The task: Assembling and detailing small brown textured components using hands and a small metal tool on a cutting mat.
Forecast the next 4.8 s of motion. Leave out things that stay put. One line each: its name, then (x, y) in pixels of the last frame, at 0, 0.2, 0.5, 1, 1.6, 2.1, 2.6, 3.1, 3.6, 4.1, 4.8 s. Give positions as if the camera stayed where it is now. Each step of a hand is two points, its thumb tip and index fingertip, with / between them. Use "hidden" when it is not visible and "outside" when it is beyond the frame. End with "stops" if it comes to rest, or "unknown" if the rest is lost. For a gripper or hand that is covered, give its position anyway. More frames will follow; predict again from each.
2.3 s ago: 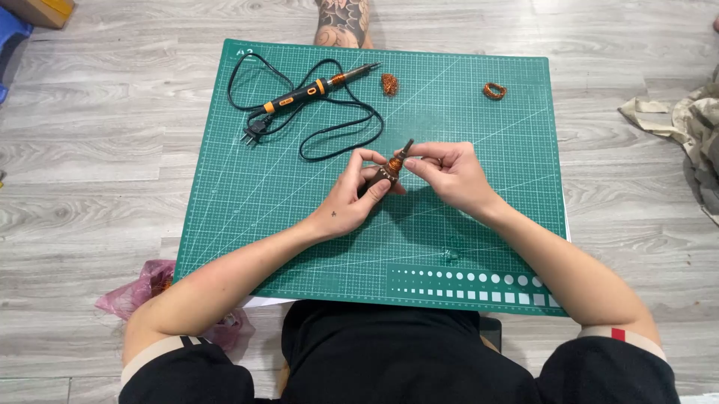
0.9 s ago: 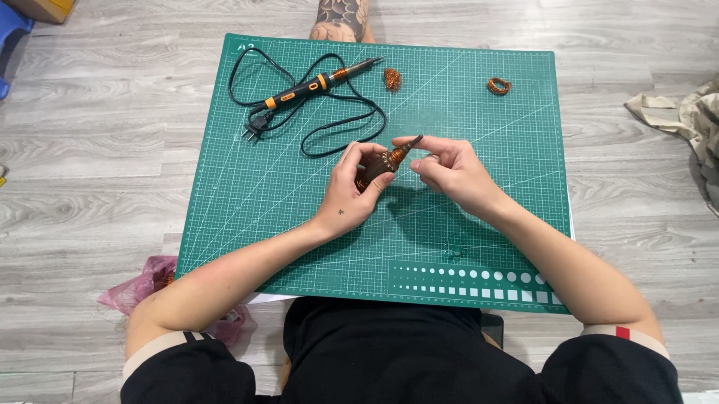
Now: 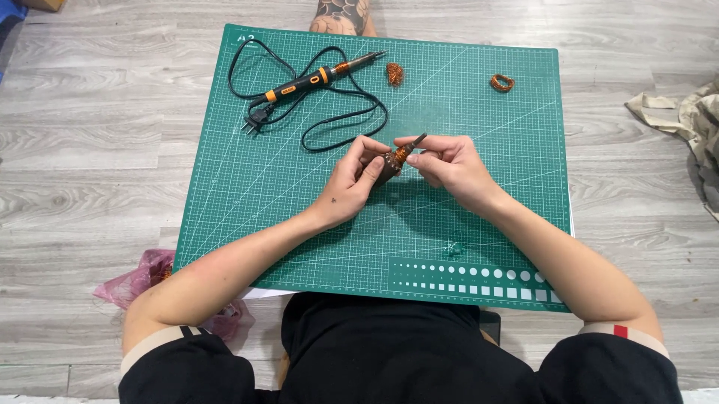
brown motor armature with copper windings: (389, 165) (387, 164) (386, 160) (388, 158) (390, 161) (388, 162) (392, 164) (394, 164) (396, 168) (398, 178) (401, 167)
left hand: (382, 158)/(392, 151) (404, 180)/(389, 152) (396, 173)/(388, 161) (382, 153)/(394, 146) (386, 156)/(399, 154) (402, 180)/(389, 154) (390, 163)/(402, 149) (397, 182)/(394, 148) (407, 192)/(397, 152) (397, 191)/(408, 157) (406, 178)/(411, 149)

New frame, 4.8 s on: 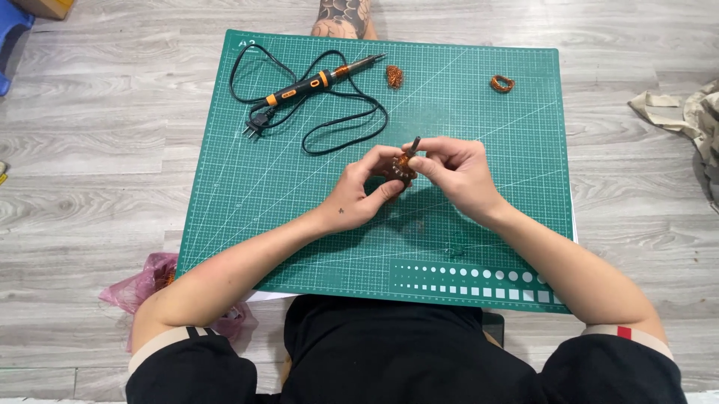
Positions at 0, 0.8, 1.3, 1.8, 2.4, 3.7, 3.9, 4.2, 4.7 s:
brown motor armature with copper windings: (400, 172) (397, 172) (397, 169) (396, 170) (391, 171) (386, 188) (386, 187) (386, 187) (378, 171)
left hand: (405, 183)/(409, 154) (411, 188)/(409, 158) (407, 189)/(415, 157) (394, 174)/(408, 150) (401, 185)/(397, 154) (401, 193)/(417, 177) (403, 195)/(419, 173) (402, 195)/(415, 180) (393, 170)/(401, 153)
right hand: (411, 161)/(407, 147) (413, 164)/(399, 147) (416, 159)/(400, 145) (414, 156)/(404, 139) (412, 160)/(398, 145) (417, 162)/(426, 168) (414, 165)/(425, 171) (412, 167)/(424, 176) (413, 160)/(418, 168)

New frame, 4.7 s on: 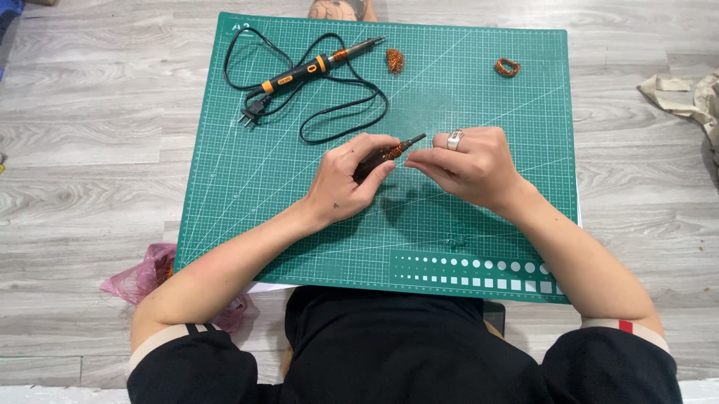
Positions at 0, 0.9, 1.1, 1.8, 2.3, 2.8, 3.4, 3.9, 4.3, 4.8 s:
brown motor armature with copper windings: (376, 162) (371, 153) (368, 152) (381, 182) (381, 181) (383, 180) (366, 150) (379, 166) (384, 181) (368, 166)
left hand: (393, 161)/(400, 143) (385, 151)/(392, 133) (382, 149)/(390, 128) (396, 190)/(409, 179) (396, 189)/(407, 172) (398, 187)/(409, 171) (377, 148)/(383, 132) (392, 168)/(404, 150) (397, 185)/(410, 174) (387, 166)/(392, 147)
right hand: (413, 150)/(418, 159) (414, 148)/(397, 145) (414, 146)/(396, 143) (411, 165)/(411, 164) (410, 155)/(433, 153) (410, 155)/(437, 153) (413, 150)/(406, 155) (416, 157)/(406, 156) (415, 155)/(420, 159) (419, 149)/(420, 162)

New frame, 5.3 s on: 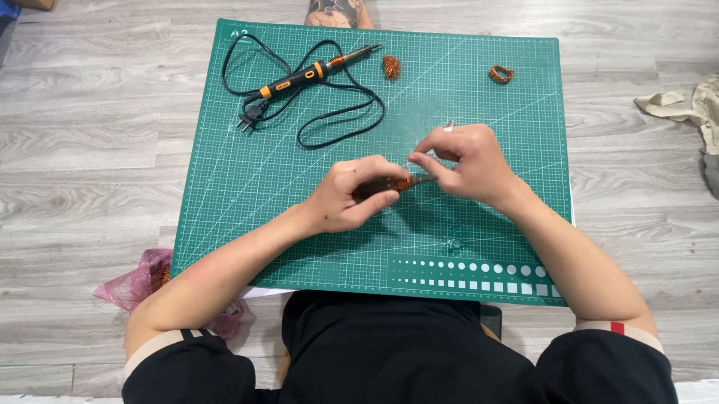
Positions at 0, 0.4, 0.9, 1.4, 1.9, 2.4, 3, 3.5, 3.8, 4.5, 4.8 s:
brown motor armature with copper windings: (382, 185) (387, 202) (386, 198) (375, 177) (366, 158) (377, 174) (376, 168) (367, 157) (380, 195) (381, 194) (377, 184)
left hand: (397, 190)/(408, 175) (401, 214)/(401, 176) (399, 209)/(406, 188) (391, 183)/(393, 167) (378, 159)/(380, 144) (386, 179)/(393, 165) (384, 171)/(397, 149) (373, 149)/(386, 130) (393, 199)/(410, 188) (395, 200)/(406, 188) (389, 186)/(400, 175)
right hand: (414, 153)/(417, 161) (404, 174)/(427, 170) (403, 176)/(433, 173) (404, 163)/(426, 168) (414, 151)/(412, 155) (417, 155)/(405, 162) (415, 165)/(399, 170) (417, 153)/(399, 161) (413, 165)/(413, 164) (405, 169)/(429, 171) (408, 160)/(424, 164)

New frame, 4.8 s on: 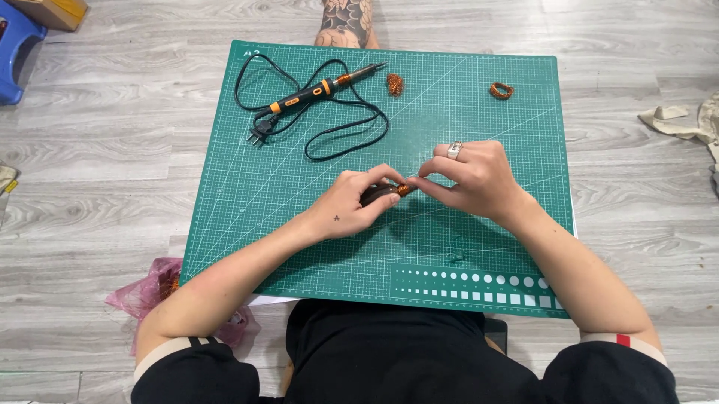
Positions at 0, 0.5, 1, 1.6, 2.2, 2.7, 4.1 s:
brown motor armature with copper windings: (383, 194) (368, 169) (385, 204) (387, 206) (388, 206) (390, 210) (378, 189)
left hand: (395, 196)/(405, 185) (379, 165)/(389, 149) (397, 212)/(412, 203) (400, 215)/(410, 187) (403, 215)/(414, 190) (404, 221)/(418, 191) (392, 193)/(398, 173)
right hand: (412, 171)/(428, 175) (413, 175)/(413, 179) (410, 177)/(416, 180) (411, 180)/(427, 181) (411, 179)/(427, 182) (413, 176)/(425, 179) (413, 185)/(422, 189)

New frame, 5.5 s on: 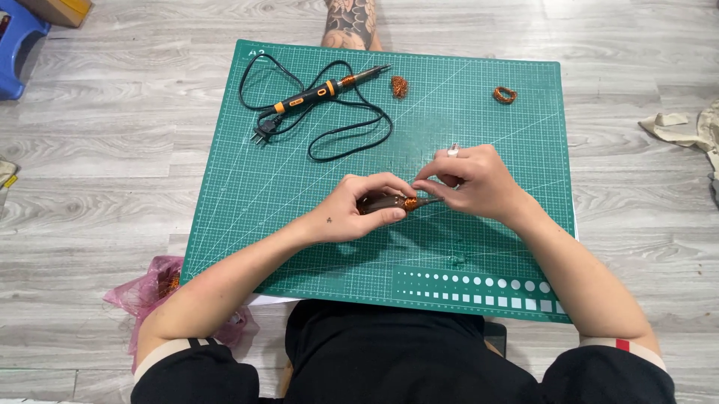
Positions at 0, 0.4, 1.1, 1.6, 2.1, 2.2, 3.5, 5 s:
brown motor armature with copper windings: (388, 204) (388, 205) (386, 201) (366, 167) (391, 223) (392, 222) (376, 188) (367, 173)
left hand: (400, 211)/(414, 196) (403, 215)/(413, 194) (403, 210)/(412, 194) (377, 164)/(383, 148) (406, 232)/(415, 210) (405, 231)/(410, 200) (389, 193)/(397, 179) (377, 176)/(384, 159)
right hand: (415, 178)/(416, 182) (417, 170)/(430, 173) (417, 178)/(429, 180) (426, 159)/(412, 172) (416, 186)/(420, 188) (415, 183)/(426, 184) (431, 159)/(441, 167) (414, 160)/(409, 152)

